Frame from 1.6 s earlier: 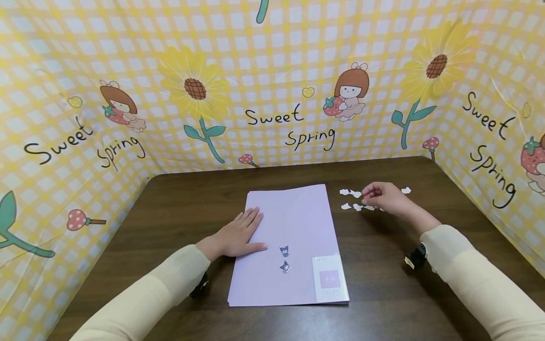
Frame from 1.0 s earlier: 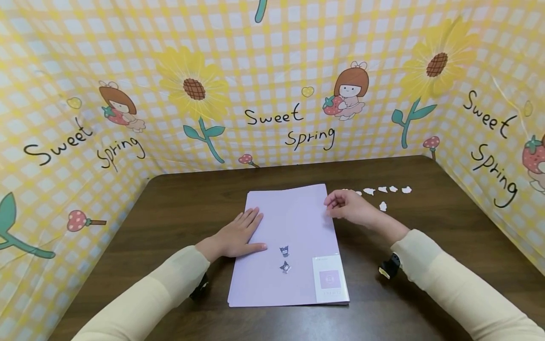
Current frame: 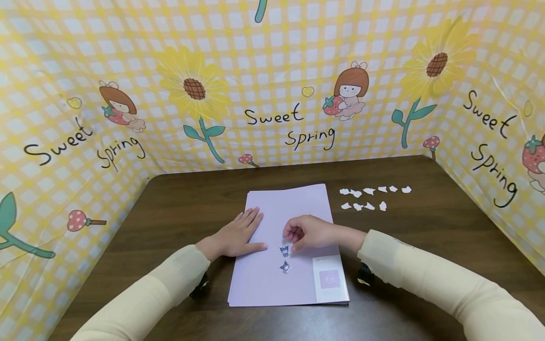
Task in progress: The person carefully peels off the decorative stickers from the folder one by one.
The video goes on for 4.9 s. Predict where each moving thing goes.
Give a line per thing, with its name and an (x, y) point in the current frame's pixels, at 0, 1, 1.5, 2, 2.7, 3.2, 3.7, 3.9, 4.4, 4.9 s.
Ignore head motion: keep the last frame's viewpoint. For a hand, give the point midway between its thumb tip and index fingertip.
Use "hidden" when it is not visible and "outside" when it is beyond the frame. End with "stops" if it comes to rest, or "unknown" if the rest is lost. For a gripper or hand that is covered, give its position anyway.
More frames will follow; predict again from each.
small cartoon sticker with white back: (284, 251) (284, 250) (284, 251) (285, 251) (292, 239) (306, 231) (318, 221) (325, 216) (344, 208) (368, 204)
right hand: (280, 243) (273, 251) (274, 252) (275, 248) (285, 237) (300, 227) (313, 220) (319, 216) (338, 208) (361, 203)

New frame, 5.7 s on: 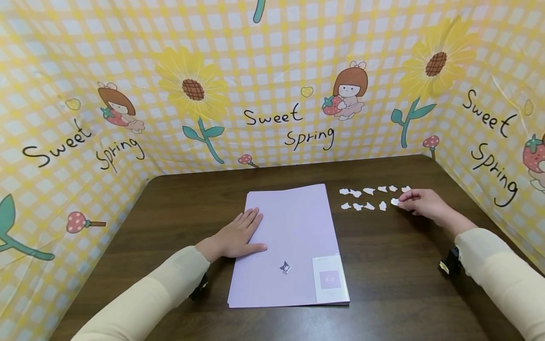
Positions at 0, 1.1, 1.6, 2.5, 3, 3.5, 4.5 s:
right hand: (386, 202) (385, 208) (386, 207) (372, 199) (345, 201) (313, 217) (279, 251)

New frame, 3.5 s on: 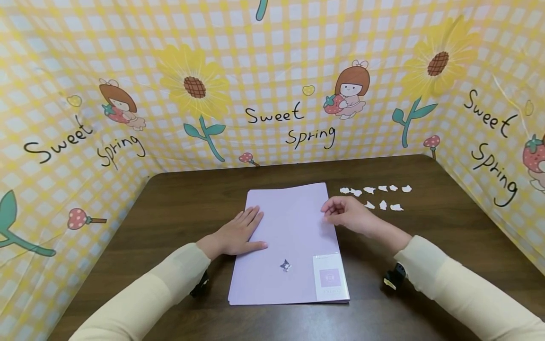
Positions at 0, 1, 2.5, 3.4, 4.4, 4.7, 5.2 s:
right hand: (314, 215) (280, 249) (278, 265) stops

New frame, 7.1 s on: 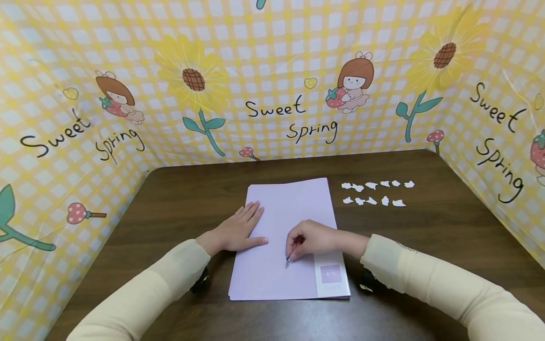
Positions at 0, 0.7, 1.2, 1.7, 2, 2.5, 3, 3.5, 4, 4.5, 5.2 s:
small cartoon sticker with white back: (288, 260) (303, 245) (312, 231) (329, 220) (345, 209) (381, 196) (408, 195) (415, 199) stops
right hand: (280, 255) (298, 242) (308, 229) (322, 218) (337, 207) (372, 193) (398, 192) (404, 196) (403, 199) stops

